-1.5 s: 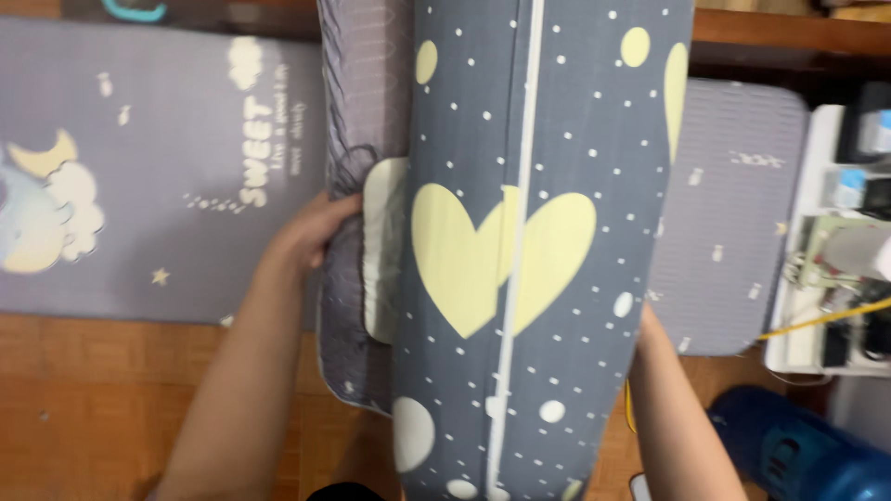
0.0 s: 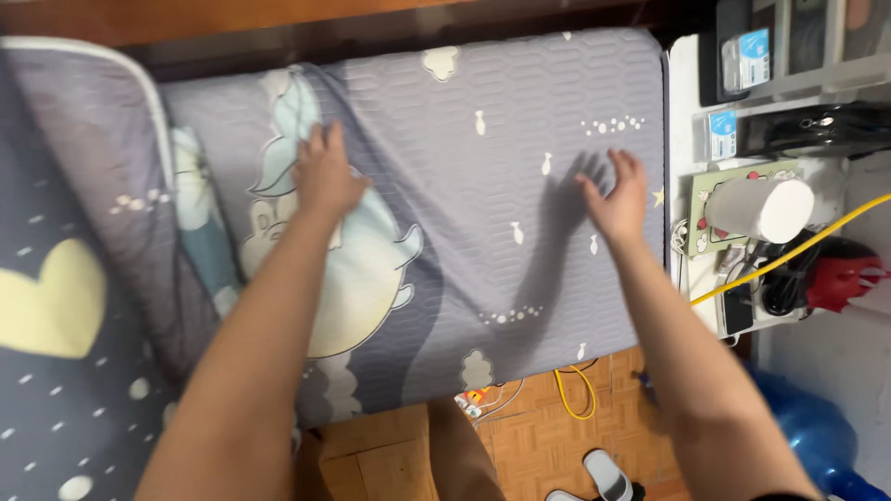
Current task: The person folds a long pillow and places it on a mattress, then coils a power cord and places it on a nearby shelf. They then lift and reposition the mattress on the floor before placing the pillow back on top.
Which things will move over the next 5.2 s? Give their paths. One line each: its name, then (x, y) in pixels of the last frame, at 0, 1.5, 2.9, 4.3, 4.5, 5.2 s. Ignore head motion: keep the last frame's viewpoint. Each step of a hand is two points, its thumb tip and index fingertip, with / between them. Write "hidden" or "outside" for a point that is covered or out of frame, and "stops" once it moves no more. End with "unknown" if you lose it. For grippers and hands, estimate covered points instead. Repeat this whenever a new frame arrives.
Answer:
left hand: (372, 182)/(335, 117) (380, 141)/(326, 76) (404, 165)/(379, 91) (402, 199)/(372, 161) (408, 261)/(358, 208) (389, 310)/(350, 291)
right hand: (576, 178)/(614, 148) (563, 128)/(606, 63) (557, 149)/(589, 79) (558, 170)/(593, 114) (563, 215)/(601, 168) (616, 275)/(648, 253)

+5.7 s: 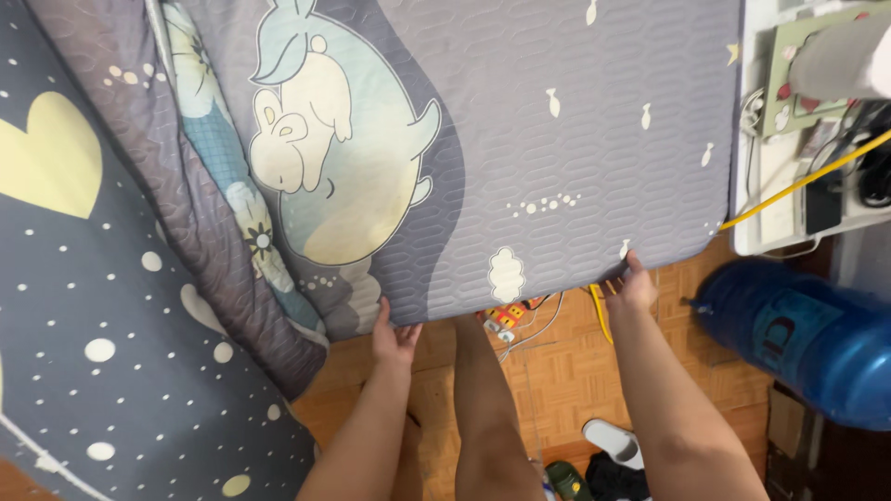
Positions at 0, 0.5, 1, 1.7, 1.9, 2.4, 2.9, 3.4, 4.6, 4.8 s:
bedding stack (heart-print bolster, gray pillow, floral blanket): (104, 237) (104, 237) (104, 237) (143, 199) (126, 195) (92, 214) (348, 256) (543, 279) (599, 243) (629, 229)
left hand: (382, 299)/(393, 300) (388, 294)/(393, 299) (46, 177)/outside outside outside outside (131, 243)/(169, 216) (396, 268)/(402, 237) (458, 205)/(393, 141) (358, 269)/(297, 214)
right hand: (635, 253)/(629, 254) (634, 257)/(630, 259) (465, 144)/(495, 133) (217, 147)/(210, 148) (153, 161)/(147, 133) (136, 151)/(132, 150) (438, 224)/(423, 214) (647, 241)/(621, 228) (604, 215)/(721, 129) (622, 217)/(724, 160)

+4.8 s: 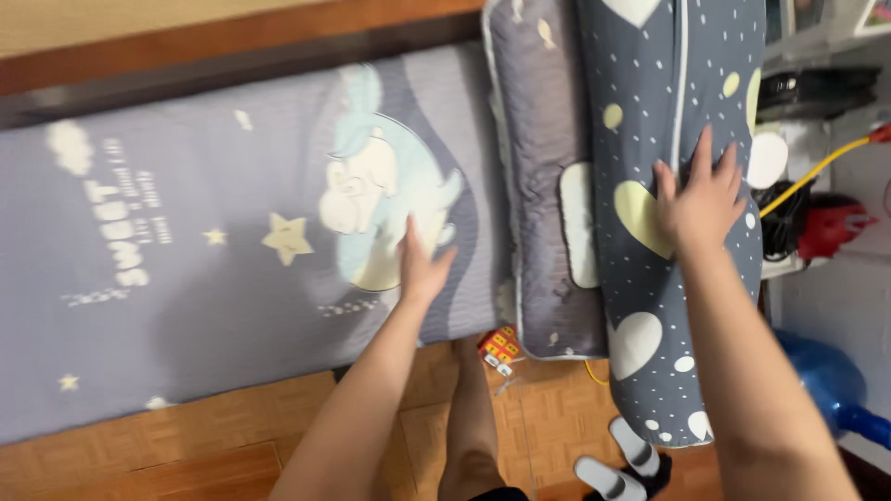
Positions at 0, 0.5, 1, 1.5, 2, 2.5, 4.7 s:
bedding stack (heart-print bolster, gray pillow, floral blanket): (647, 195) (615, 252) stops
left hand: (452, 254)/(404, 217) outside unknown
right hand: (646, 181)/(703, 136) (488, 409)/(505, 342) outside (414, 327)/(415, 276) (420, 309)/(405, 284) (397, 184)/(394, 153) (438, 165)/(448, 138)

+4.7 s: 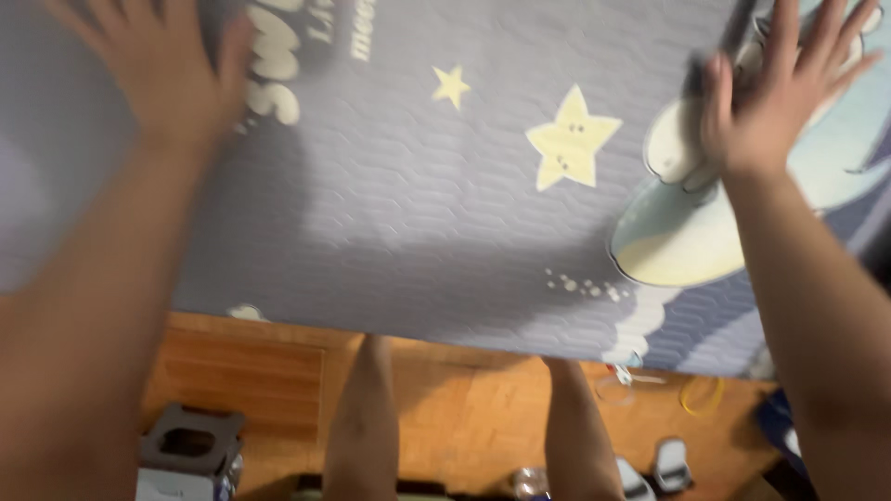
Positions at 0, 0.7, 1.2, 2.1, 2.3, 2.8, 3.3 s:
right hand: (708, 61)/outside (626, 55)/(671, 10) (399, 169)/(373, 143) (457, 425)/(440, 381) unknown

